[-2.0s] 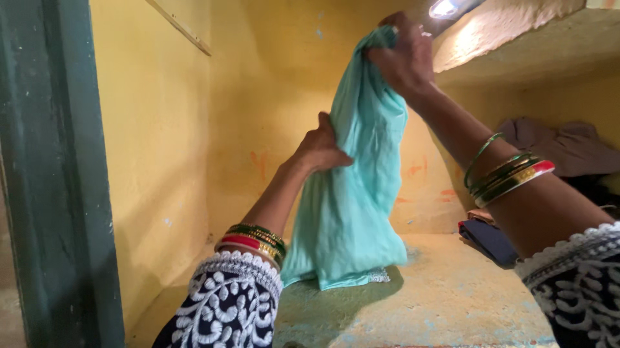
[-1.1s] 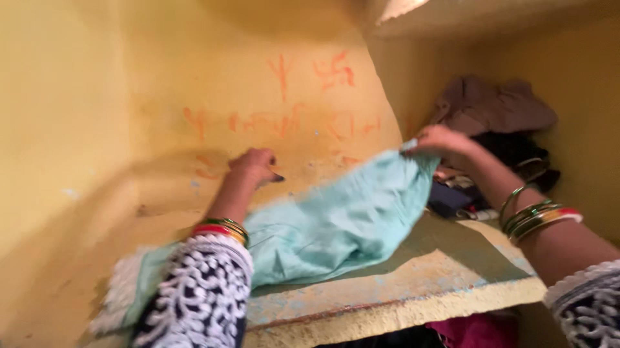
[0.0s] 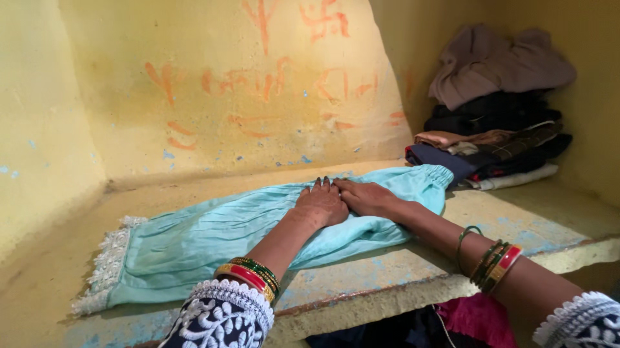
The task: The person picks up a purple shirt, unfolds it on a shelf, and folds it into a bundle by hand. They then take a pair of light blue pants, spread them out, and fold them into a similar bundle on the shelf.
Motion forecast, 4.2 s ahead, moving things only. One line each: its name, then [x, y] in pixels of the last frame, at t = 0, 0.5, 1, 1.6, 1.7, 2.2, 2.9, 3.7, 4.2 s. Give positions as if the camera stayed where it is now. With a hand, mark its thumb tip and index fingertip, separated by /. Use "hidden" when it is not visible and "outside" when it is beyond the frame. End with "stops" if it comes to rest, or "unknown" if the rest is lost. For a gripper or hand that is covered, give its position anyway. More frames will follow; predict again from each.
light blue pants with lace hem: [263, 222] [273, 222] [269, 220] [269, 222] [270, 220] [265, 218] [277, 217] [262, 217] [257, 217]
left hand: [343, 201]/[334, 181] [345, 199]/[335, 181] [346, 198]/[332, 179] [343, 198]/[333, 181] [344, 197]/[333, 181] [350, 194]/[329, 171] [393, 197]/[375, 177] [338, 205]/[315, 184] [330, 204]/[310, 188]
right hand: [344, 193]/[338, 183] [359, 197]/[351, 183] [378, 191]/[387, 172] [358, 205]/[349, 185] [362, 204]/[357, 184] [382, 192]/[387, 175] [399, 191]/[386, 179] unknown

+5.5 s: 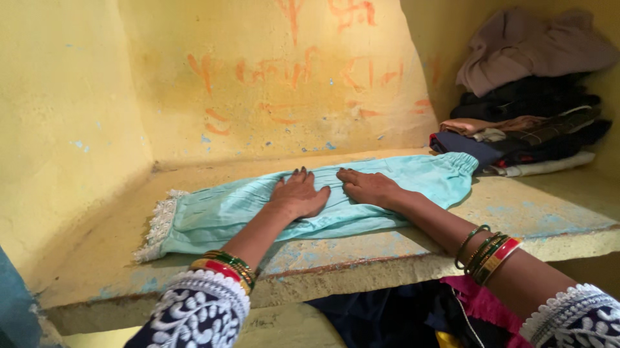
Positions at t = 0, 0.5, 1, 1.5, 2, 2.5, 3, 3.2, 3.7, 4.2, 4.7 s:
light blue pants with lace hem: [331, 203] [317, 202] [325, 210] [341, 188] [343, 190] [342, 187] [358, 187] [360, 186] [356, 183] [353, 182] [323, 199]
left hand: [328, 187]/[310, 170] [297, 194]/[276, 177] [294, 194]/[279, 175] [288, 192]/[286, 169] [268, 203]/[253, 182] [203, 170]/[199, 167] [181, 201]/[192, 192] [186, 202]/[190, 193] [199, 188]/[194, 187] [207, 190]/[190, 188] [196, 172]/[194, 169]
right hand: [347, 187]/[340, 172] [348, 188]/[341, 173] [299, 193]/[299, 186] [295, 191]/[290, 181] [299, 193]/[289, 182] [298, 193]/[291, 182] [305, 181]/[303, 171] [307, 180]/[304, 171] [305, 182]/[305, 178] [305, 186]/[308, 182] [270, 169]/[274, 160]

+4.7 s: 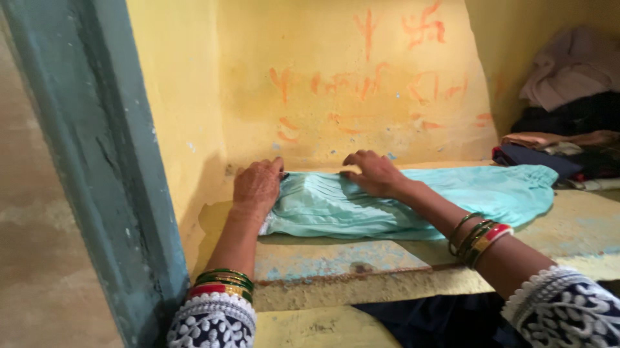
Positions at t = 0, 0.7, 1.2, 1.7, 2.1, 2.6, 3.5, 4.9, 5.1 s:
light blue pants with lace hem: [399, 208] [395, 209] [396, 208] [392, 204] [397, 206] [400, 208] [398, 206] [405, 195] [398, 196]
left hand: [281, 173]/[279, 170] [291, 184]/[279, 181] [281, 189]/[278, 184] [282, 185]/[281, 185] [277, 187]/[277, 183] [274, 185]/[275, 180] [279, 186]/[273, 180] [305, 207]/[295, 188] [303, 205]/[296, 185]
right hand: [346, 174]/[348, 167] [345, 184]/[340, 182] [342, 187]/[338, 181] [358, 167]/[355, 167] [359, 175]/[359, 173] [355, 186]/[355, 178] [357, 179]/[355, 173] [317, 173]/[307, 169] [310, 201]/[303, 190]

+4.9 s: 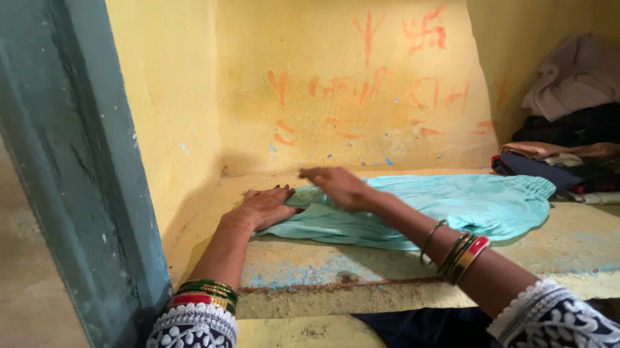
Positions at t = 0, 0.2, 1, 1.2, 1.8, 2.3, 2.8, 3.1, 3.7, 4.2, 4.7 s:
light blue pants with lace hem: [402, 201] [395, 202] [385, 211] [389, 212] [378, 213] [385, 214] [387, 217] [378, 213] [384, 209] [382, 159] [385, 185]
left hand: [299, 212]/[290, 192] [297, 210]/[291, 189] [301, 209]/[289, 188] [304, 200]/[289, 185] [376, 198]/[365, 184] [379, 200]/[365, 183] [383, 202]/[369, 179] [356, 191]/[351, 183] [344, 194]/[339, 183] [315, 141]/[303, 126] [296, 193]/[305, 185]
right hand: [311, 178]/[302, 174] [304, 207]/[297, 194] [383, 200]/[390, 183] [382, 199]/[389, 185] [387, 204]/[387, 187] [464, 201]/[468, 182] [466, 193]/[467, 186] [486, 191]/[473, 173] [502, 191]/[488, 177] [493, 128]/[489, 116] [517, 184]/[494, 170]

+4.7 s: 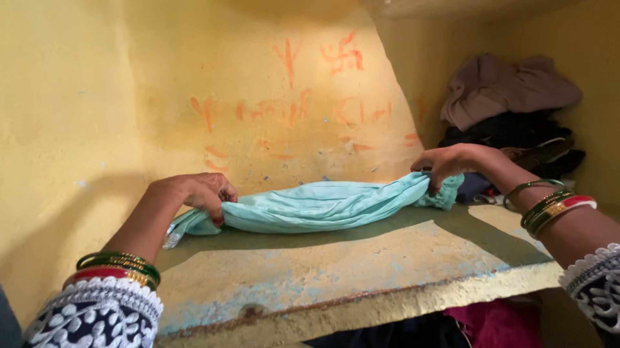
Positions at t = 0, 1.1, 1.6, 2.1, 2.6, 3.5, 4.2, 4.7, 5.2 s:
light blue pants with lace hem: [315, 208] [304, 219] [304, 220] [303, 219] [302, 220] [305, 220] [316, 221] [311, 223] [329, 215]
left hand: [218, 227]/[230, 216] [341, 214]/[335, 198] [335, 214]/[327, 197] [336, 213]/[328, 197] [335, 213]/[326, 193] [332, 213]/[325, 193] [314, 209]/[295, 196] [282, 219]/[260, 204] [270, 222]/[262, 205]
right hand: [435, 193]/[417, 182] [343, 215]/[340, 194] [353, 213]/[356, 195] [391, 206]/[408, 186] [356, 201]/[361, 187] [343, 212]/[341, 195] [339, 218]/[334, 200] [340, 217]/[334, 201] [276, 223]/[272, 209]

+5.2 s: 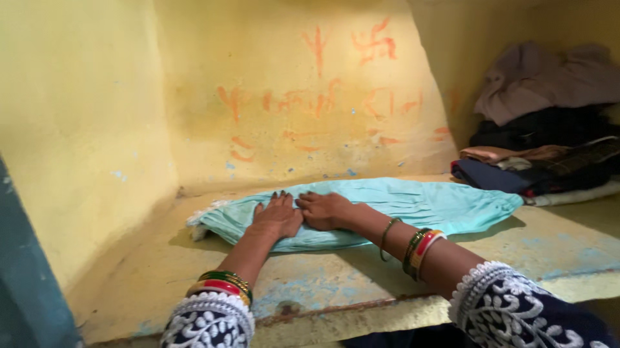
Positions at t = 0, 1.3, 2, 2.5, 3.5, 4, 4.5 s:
left hand: [296, 212]/[287, 194] [203, 245]/[219, 215] [192, 207]/[190, 214] [226, 207]/[226, 206] [215, 194]/[217, 173] [273, 215]/[252, 199] [252, 217]/[227, 200]

